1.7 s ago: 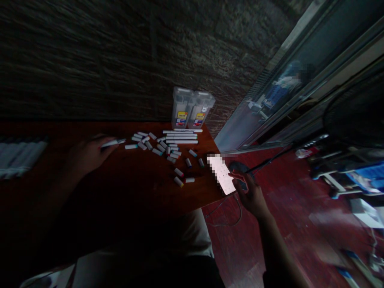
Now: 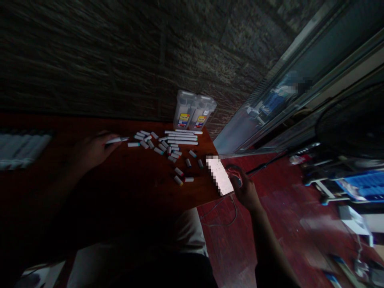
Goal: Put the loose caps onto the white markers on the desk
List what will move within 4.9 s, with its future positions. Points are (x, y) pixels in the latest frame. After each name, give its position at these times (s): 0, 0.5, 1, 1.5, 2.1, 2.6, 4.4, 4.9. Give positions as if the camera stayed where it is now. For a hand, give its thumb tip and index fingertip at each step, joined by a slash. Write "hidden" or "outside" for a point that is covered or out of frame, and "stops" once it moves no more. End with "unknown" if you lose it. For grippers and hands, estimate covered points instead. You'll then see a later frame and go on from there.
right hand: (230, 176)/(228, 171) (226, 176)/(222, 171) (227, 177)/(224, 174) (231, 176)/(230, 174) (213, 184)/(226, 168) unknown

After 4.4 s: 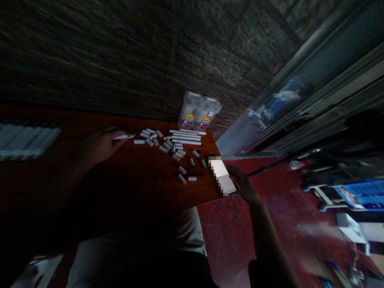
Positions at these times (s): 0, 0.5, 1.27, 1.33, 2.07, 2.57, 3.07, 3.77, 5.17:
left hand: (126, 138)/(126, 135) (125, 138)/(126, 135) (125, 138)/(127, 134) (125, 138)/(126, 135) (126, 137)/(125, 135) (127, 137)/(127, 135) (126, 137)/(126, 135) (126, 137)/(126, 135) (130, 140)/(136, 134)

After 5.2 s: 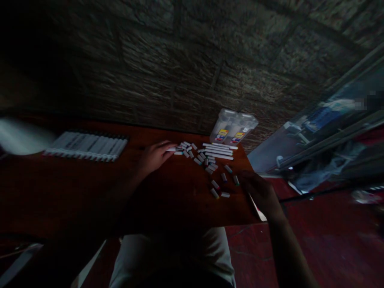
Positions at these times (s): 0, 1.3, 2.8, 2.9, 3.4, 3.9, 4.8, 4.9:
white marker: (171, 150) (162, 139) (165, 138) (167, 141) (170, 147) (175, 154) (180, 158) (180, 158)
white marker cap: (215, 185) (215, 185) (215, 185) (215, 185) (215, 185) (214, 183) (191, 158) (191, 158)
left hand: (173, 151)/(177, 146) (165, 132)/(170, 132) (167, 137)/(170, 141) (169, 141)/(170, 145) (173, 149)/(172, 145) (178, 156)/(179, 151) (181, 161)/(185, 153) (182, 161)/(184, 154)
right hand: (242, 180)/(240, 176) (183, 149)/(183, 147) (186, 163)/(181, 160) (184, 164)/(181, 163) (214, 153)/(210, 155) (216, 182)/(215, 183) (195, 161)/(190, 159) (193, 161)/(188, 160)

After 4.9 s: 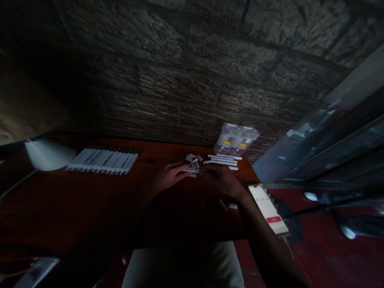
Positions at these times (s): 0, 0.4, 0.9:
left hand: (190, 174)/(192, 166) (188, 172)/(189, 166) (195, 180)/(196, 174)

